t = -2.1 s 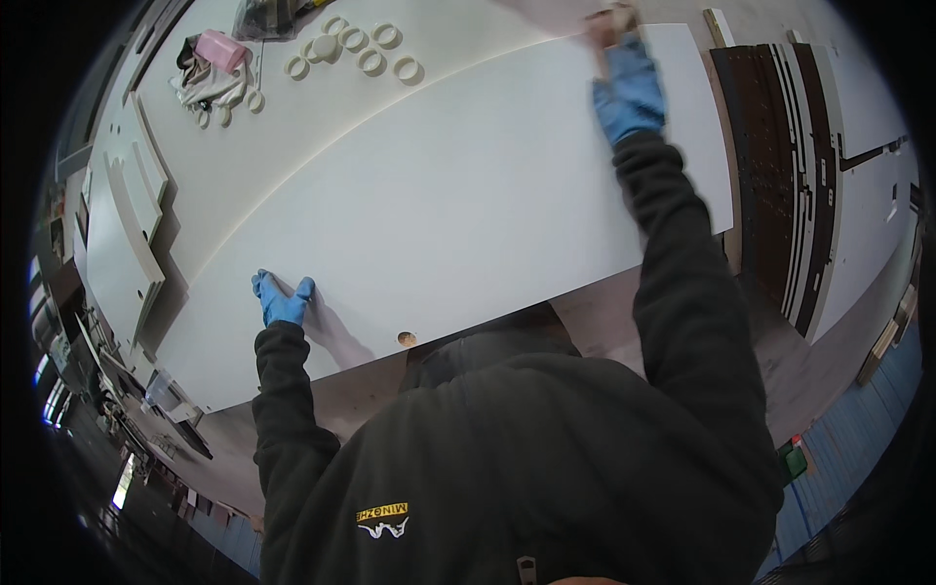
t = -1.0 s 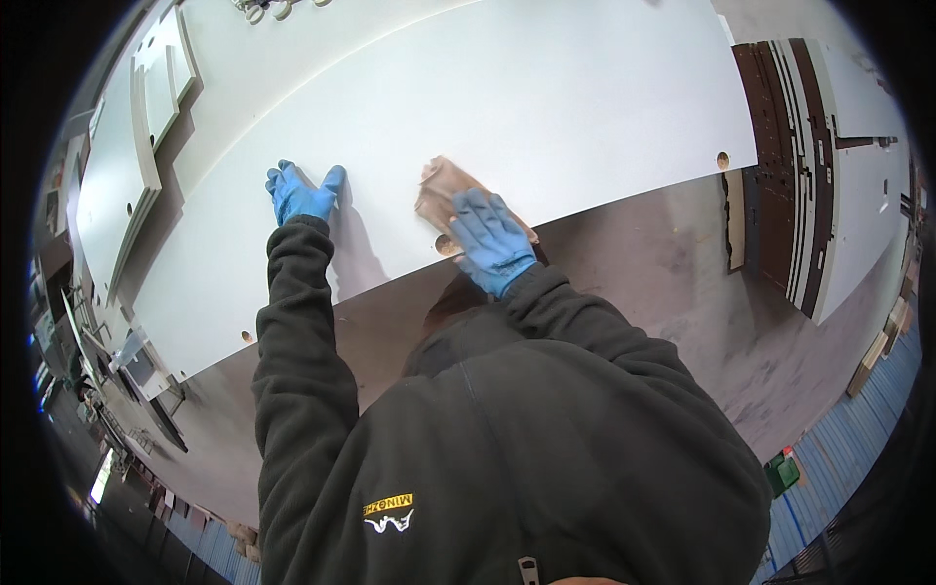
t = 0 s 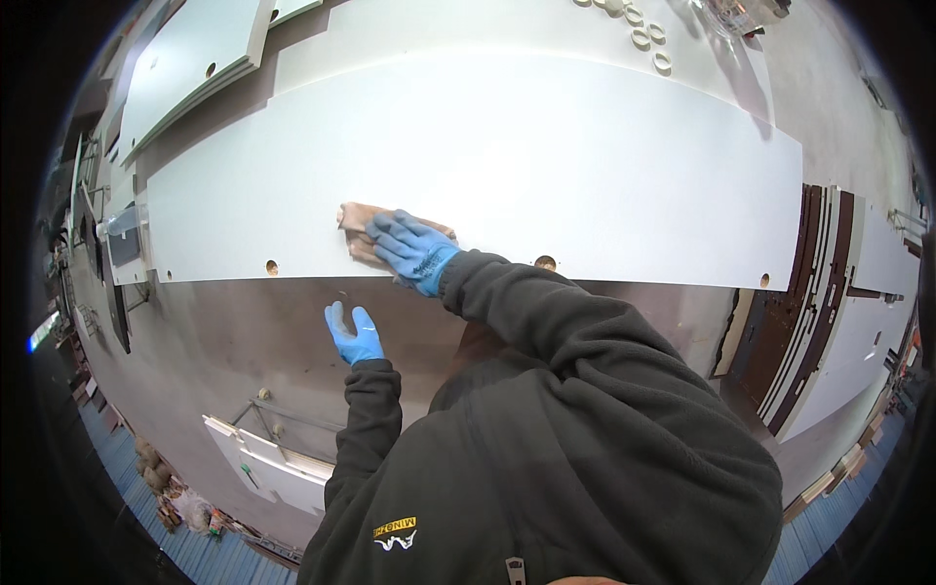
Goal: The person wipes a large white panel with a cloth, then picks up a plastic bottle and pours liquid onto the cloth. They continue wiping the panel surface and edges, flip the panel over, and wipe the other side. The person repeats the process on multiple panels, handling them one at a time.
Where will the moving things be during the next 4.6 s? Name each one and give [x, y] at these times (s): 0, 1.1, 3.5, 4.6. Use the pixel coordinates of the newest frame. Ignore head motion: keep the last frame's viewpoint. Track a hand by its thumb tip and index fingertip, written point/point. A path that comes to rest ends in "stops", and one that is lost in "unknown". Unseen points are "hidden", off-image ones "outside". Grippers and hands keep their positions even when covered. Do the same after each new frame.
tan folded cloth: [377, 233] [602, 62] [336, 268] [439, 18]
white plastic cap: [661, 63] [661, 63] [661, 63] [654, 34]
left hand: [357, 309]/[338, 302] [354, 267]/[363, 275] [310, 308]/[331, 301] [351, 293]/[366, 293]
right hand: [400, 272]/[379, 239] [582, 93]/[606, 63] [378, 288]/[349, 275] [646, 43]/[661, 38]

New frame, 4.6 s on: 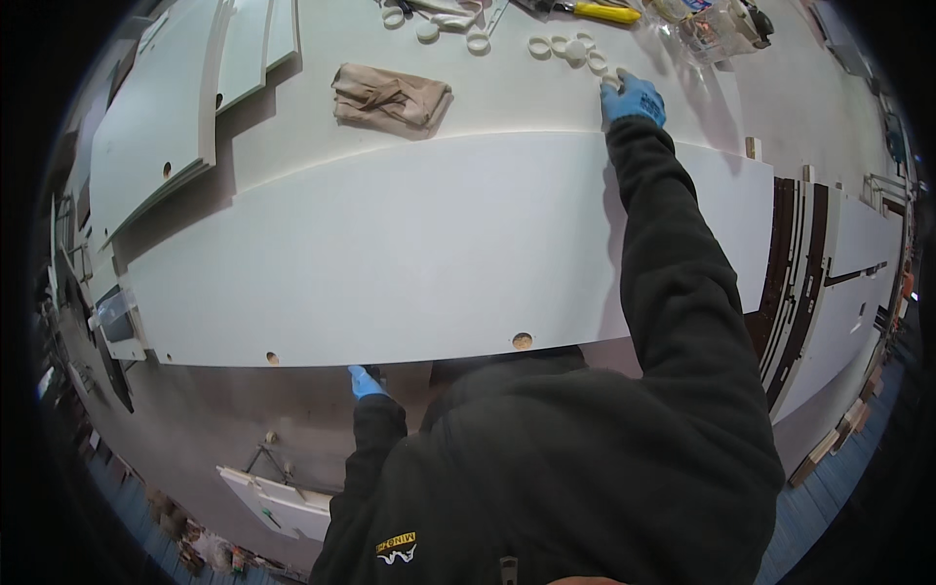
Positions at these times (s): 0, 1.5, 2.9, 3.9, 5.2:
white plastic cap: [619, 76] [736, 274] [711, 302] [736, 305] [736, 305]
white plastic cap: hidden [589, 84] [586, 94] [567, 284] [533, 323]
white plastic cap: hidden hidden [604, 90] [567, 296] [323, 353]
left hand: [347, 361]/[360, 357] [584, 95]/[583, 85] [592, 95]/[570, 83] [560, 282]/[554, 279] [328, 341]/[329, 353]
right hand: [610, 86]/[626, 75] [738, 272]/[736, 274] [715, 297]/[705, 303] [566, 281]/[557, 276] [531, 325]/[533, 337]

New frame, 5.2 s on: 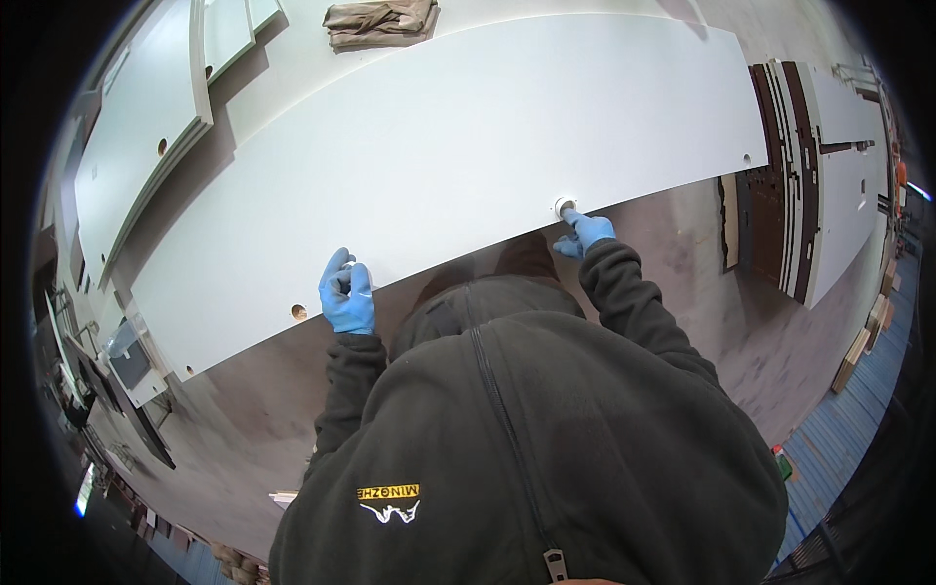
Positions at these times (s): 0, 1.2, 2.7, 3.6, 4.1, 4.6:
white plastic cap: [355, 269] [309, 300] [328, 294] [318, 330] hidden hidden
white plastic cap: outside outside outside outside outside [221, 340]
left hand: [358, 266]/[360, 281] [305, 306]/[302, 304] [311, 299]/[318, 299] [306, 316]/[316, 311] [276, 306]/[273, 309] [232, 332]/[238, 321]
right hand: [564, 208]/[568, 225] [573, 197]/[573, 201] [579, 196]/[578, 206] outside outside [263, 323]/[251, 317]

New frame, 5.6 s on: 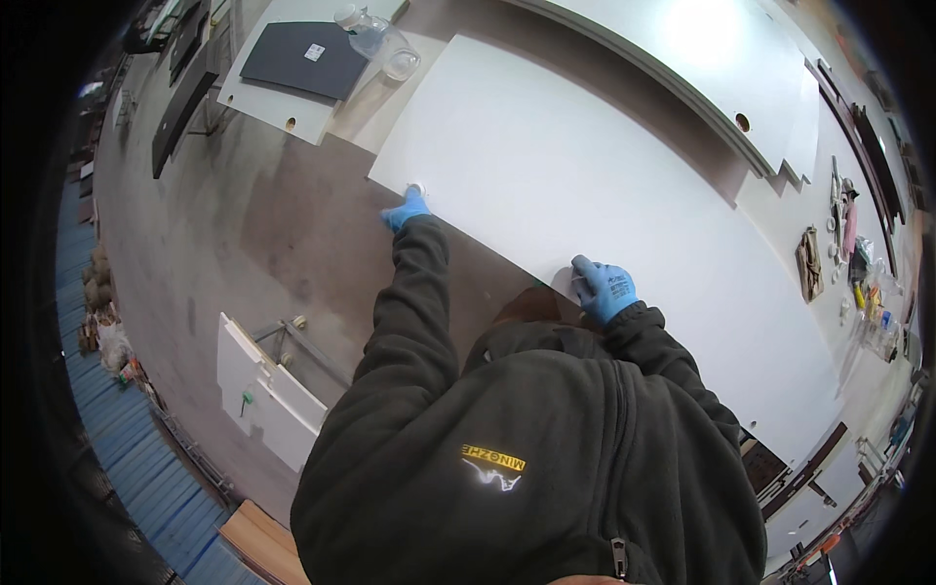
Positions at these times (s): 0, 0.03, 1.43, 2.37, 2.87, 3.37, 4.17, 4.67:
large white panel: [651, 249] [651, 249] [651, 249] [651, 249] [657, 290] [650, 300] [651, 292] [642, 310]
left hand: [410, 188]/[403, 208] [414, 187]/[409, 207] [399, 201]/[430, 204] [491, 222]/[480, 218] [595, 305]/[615, 300] [603, 342]/[582, 327] [609, 348]/[596, 335] [603, 356]/[591, 344]
right hand: [577, 279]/[577, 266] [577, 278]/[577, 266] [574, 260]/[577, 257] [692, 281]/[688, 271] [803, 314]/[810, 311] [799, 315]/[801, 319] [801, 309]/[800, 316] [798, 319]/[794, 327]

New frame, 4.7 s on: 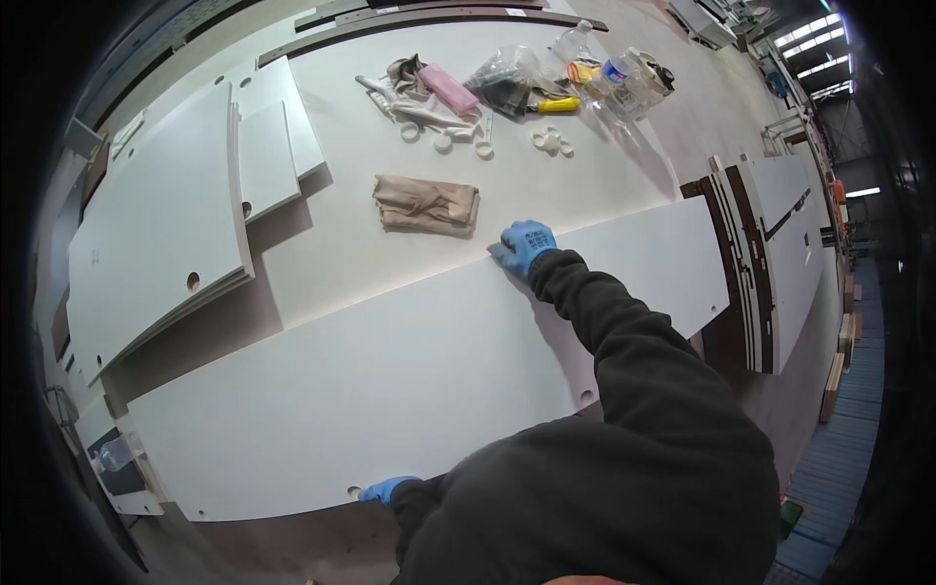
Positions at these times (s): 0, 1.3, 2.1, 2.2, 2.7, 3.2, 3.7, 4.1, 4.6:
large white panel: [431, 373] [342, 278] [374, 245] [373, 242] [351, 253] [355, 337] [416, 350] [422, 341] [508, 342]
left hand: [396, 477]/[381, 477] [351, 368]/[314, 367] [290, 332]/[299, 315] [285, 334]/[301, 316] [467, 332]/[450, 300] [233, 512]/[247, 450] [335, 484]/[349, 462] [333, 466]/[349, 448] [352, 482]/[368, 473]
right hand: [493, 248]/[509, 250] [625, 106]/[643, 127] [571, 146]/[602, 146] [567, 149]/[599, 147] [572, 156]/[598, 152] [637, 309]/[638, 250] [555, 419]/[568, 376] [542, 392]/[549, 363] [419, 230]/[409, 204]

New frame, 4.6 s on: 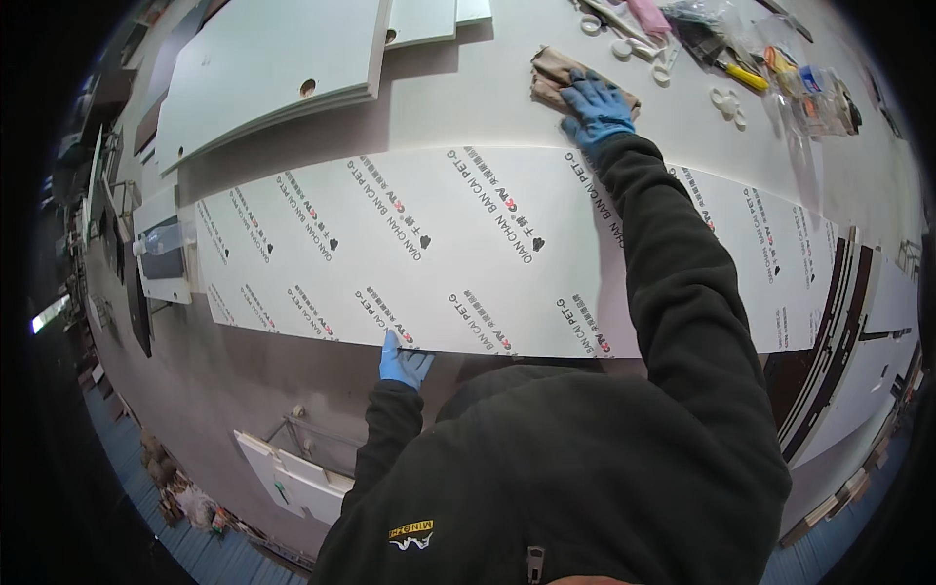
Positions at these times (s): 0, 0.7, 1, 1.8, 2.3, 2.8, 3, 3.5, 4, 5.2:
tan folded cloth: [579, 85] [510, 201] [556, 187] [827, 230] [689, 201] [692, 197] [728, 194] [834, 273] [838, 226] [768, 298]
left hand: [386, 329]/[406, 327] [413, 311]/[418, 321] [464, 266]/[464, 254] [563, 186]/[528, 175] [546, 188]/[517, 177] [556, 191]/[523, 178] [547, 191]/[516, 178] [537, 190]/[509, 179] [530, 181]/[500, 175] [536, 177]/[503, 168]
right hand: [568, 118]/[567, 89] [472, 255]/[475, 203] [523, 223]/[534, 179] [794, 206]/[812, 200] [645, 231]/[642, 196] [644, 237]/[645, 195] [674, 227]/[684, 184] [813, 268]/[829, 261] [814, 216]/[831, 213] [726, 318]/[744, 278]

